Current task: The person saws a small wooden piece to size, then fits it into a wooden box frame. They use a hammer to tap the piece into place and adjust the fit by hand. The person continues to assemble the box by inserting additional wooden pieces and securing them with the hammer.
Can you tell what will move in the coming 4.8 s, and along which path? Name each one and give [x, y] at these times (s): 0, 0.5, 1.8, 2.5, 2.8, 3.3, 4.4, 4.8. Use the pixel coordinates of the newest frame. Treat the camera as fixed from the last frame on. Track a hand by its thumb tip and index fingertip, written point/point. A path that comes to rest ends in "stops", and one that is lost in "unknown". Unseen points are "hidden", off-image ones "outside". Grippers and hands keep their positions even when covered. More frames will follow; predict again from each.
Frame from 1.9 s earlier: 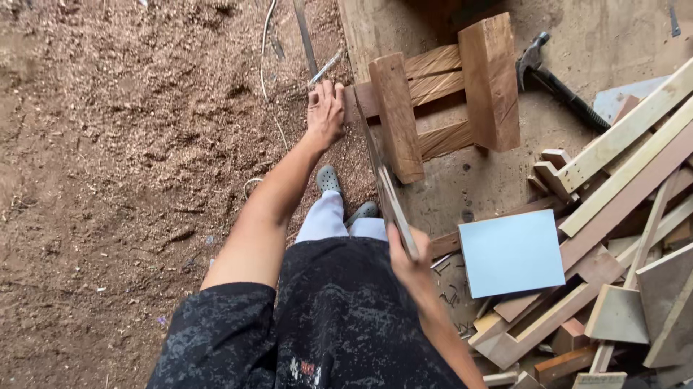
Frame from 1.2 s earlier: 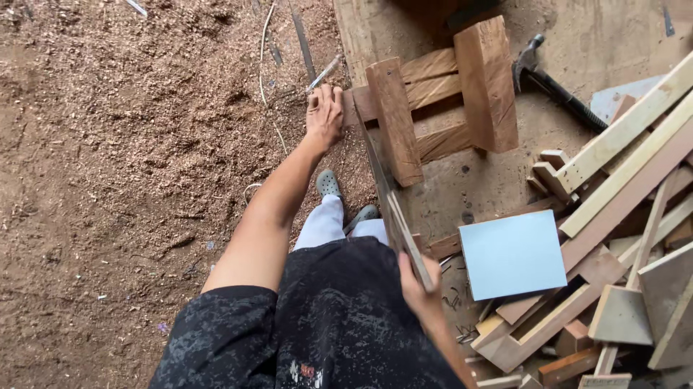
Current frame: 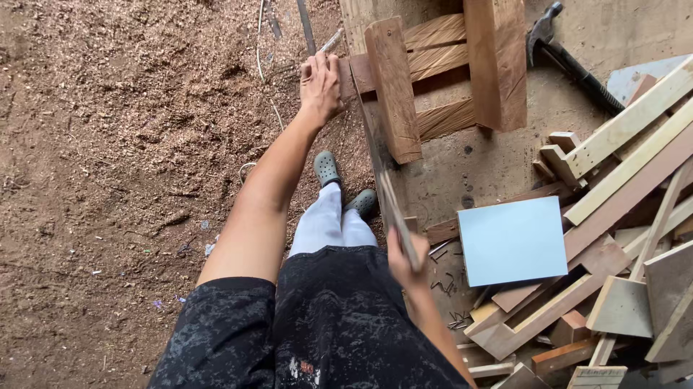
hand saw: [377, 168] [381, 188] [356, 75] [357, 72] [351, 65] [381, 146] [358, 82] [389, 167]
left hand: [332, 101]/[329, 61] [337, 97]/[328, 59] [329, 84]/[325, 57] [327, 85]/[327, 65] [327, 90]/[328, 62] [323, 88]/[328, 66] [334, 94]/[329, 70] [327, 89]/[329, 68]
right hand: [390, 229]/[386, 234] [389, 245]/[390, 256] [359, 105]/[361, 122] [365, 112]/[366, 129] [358, 105]/[359, 121] [402, 210]/[404, 224] [364, 131]/[364, 147] [406, 233]/[407, 244]

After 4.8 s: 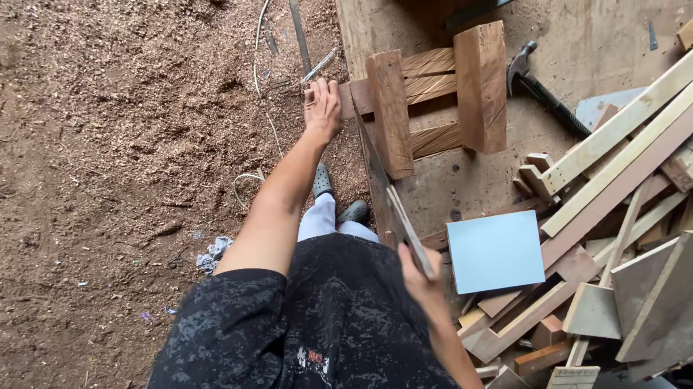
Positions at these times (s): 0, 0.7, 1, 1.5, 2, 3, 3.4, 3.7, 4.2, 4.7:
hand saw: [387, 186] [381, 176] [358, 105] [368, 141] [356, 100] [367, 135] [370, 132] [376, 179] [373, 172] [374, 165]
right hand: [402, 245]/[403, 255] [396, 238]/[394, 240] [364, 147]/[365, 162] [380, 194]/[382, 208] [358, 137]/[359, 151] [377, 187]/[378, 200] [377, 185]/[376, 198] [381, 227]/[384, 239] [374, 218]/[378, 228] [378, 211]/[383, 222]

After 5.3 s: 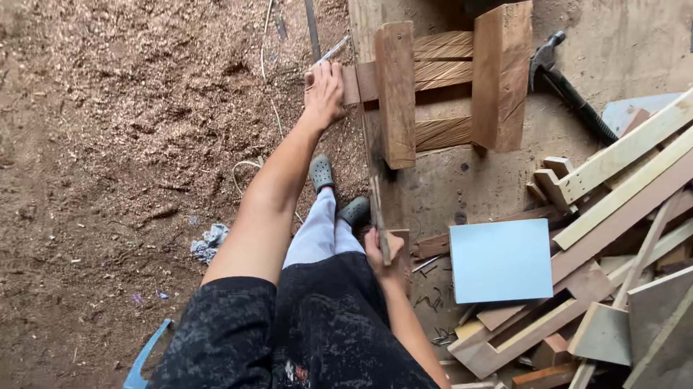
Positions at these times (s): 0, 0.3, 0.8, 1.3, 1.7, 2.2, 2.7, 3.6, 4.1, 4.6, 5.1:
hand saw: [372, 178] [361, 123] [366, 136] [363, 133] [357, 132] [369, 180] [461, 6] outside outside stops
small wooden piece with blue face: [345, 85] [343, 91] [344, 93] [347, 100] [340, 102] [307, 121] outside outside outside outside outside
left hand: [343, 115]/[334, 72] [330, 108]/[331, 75] [327, 107]/[328, 73] [328, 114]/[333, 85] [329, 120]/[321, 82] [330, 139]/[301, 114] outside outside outside outside outside
right hand: [370, 229]/[374, 242] [362, 183]/[366, 197] [376, 198]/[382, 216] [375, 193]/[381, 211] [357, 161]/[365, 173] [375, 223]/[382, 237] [415, 147]/[414, 146] outside outside outside outside

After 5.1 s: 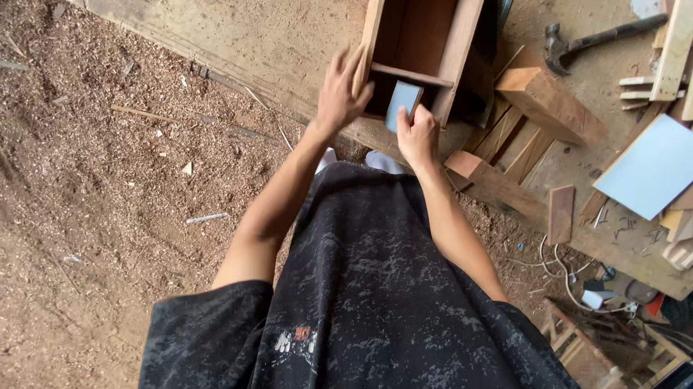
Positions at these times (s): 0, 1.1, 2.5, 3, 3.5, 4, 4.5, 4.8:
small wooden piece with blue face: [403, 106] [387, 101] stops
wooden box frame: [417, 49] [382, 63] [390, 64] [392, 55] [389, 56] [389, 58] [384, 55] [385, 53]
left hand: [369, 85]/[359, 47] [359, 89]/[368, 79] [371, 144]/[364, 79] [388, 140]/[358, 80] [387, 139]/[360, 81] [364, 103]/[360, 91] [366, 94]/[360, 91] [372, 92]/[373, 80]
right hand: [401, 106]/[406, 120] [384, 108]/[392, 108] [391, 98]/[399, 99] [388, 96]/[392, 88] [386, 110]/[390, 99] [384, 109]/[391, 103] [385, 112]/[394, 97] [386, 113]/[394, 93]

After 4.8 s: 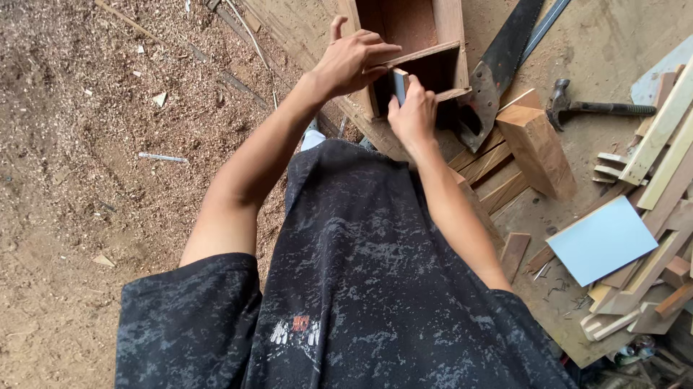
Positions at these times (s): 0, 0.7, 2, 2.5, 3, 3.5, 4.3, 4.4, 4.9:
small wooden piece with blue face: [400, 85] [399, 76] [476, 98] [434, 121] stops
wooden box frame: [412, 38] [409, 39] [373, 25] [421, 20] [447, 24] [403, 11] outside outside [392, 2]
claw hammer: [592, 107] [592, 107] [592, 107] [592, 107] [592, 107] [592, 105] [458, 65] [437, 70] [457, 70]
left hand: [387, 69]/[392, 57] [378, 72]/[387, 56] [371, 77]/[367, 76] [429, 115]/[437, 80] [546, 134]/[564, 116] [379, 115]/[383, 61] [376, 61]/[345, 52] [378, 70]/[348, 53] [365, 47]/[348, 52]
right hand: [393, 96]/[408, 80] [391, 85]/[410, 83] [469, 94]/[485, 83] [466, 112]/[474, 102] [589, 126]/[602, 104] [579, 104]/[587, 101] [450, 86]/[447, 96] [442, 88]/[437, 96] [447, 84]/[443, 96]

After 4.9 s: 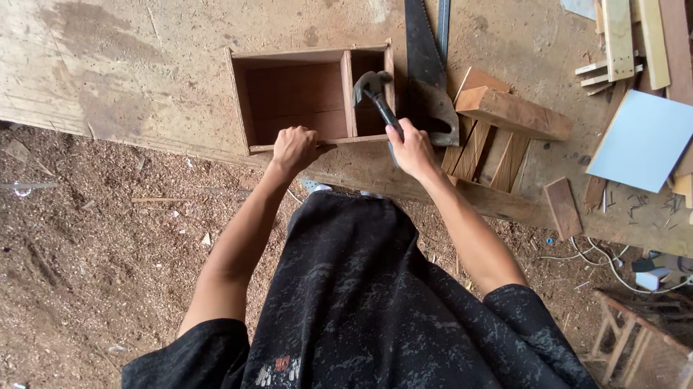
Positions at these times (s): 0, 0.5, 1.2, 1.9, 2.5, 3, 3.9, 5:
wooden box frame: [312, 97] [309, 89] [309, 94] [310, 93] [304, 94] [310, 89] [337, 76] [357, 56]
claw hammer: [388, 115] [428, 115] [388, 111] [397, 108] [403, 95] [386, 113] [388, 133] [489, 152]
left hand: [315, 134]/[305, 145] [313, 137]/[294, 133] [321, 134]/[307, 128] [321, 132]/[309, 126] [294, 117]/[292, 119] [270, 113]/[238, 115] [293, 67]/[284, 65] [397, 112]/[393, 78]
right hand: [386, 130]/[391, 138] [432, 132]/[437, 127] [402, 118]/[419, 116] [406, 115]/[423, 112] [412, 115]/[429, 108] [385, 128]/[401, 127] [393, 148]/[400, 143] [462, 170]/[482, 172]

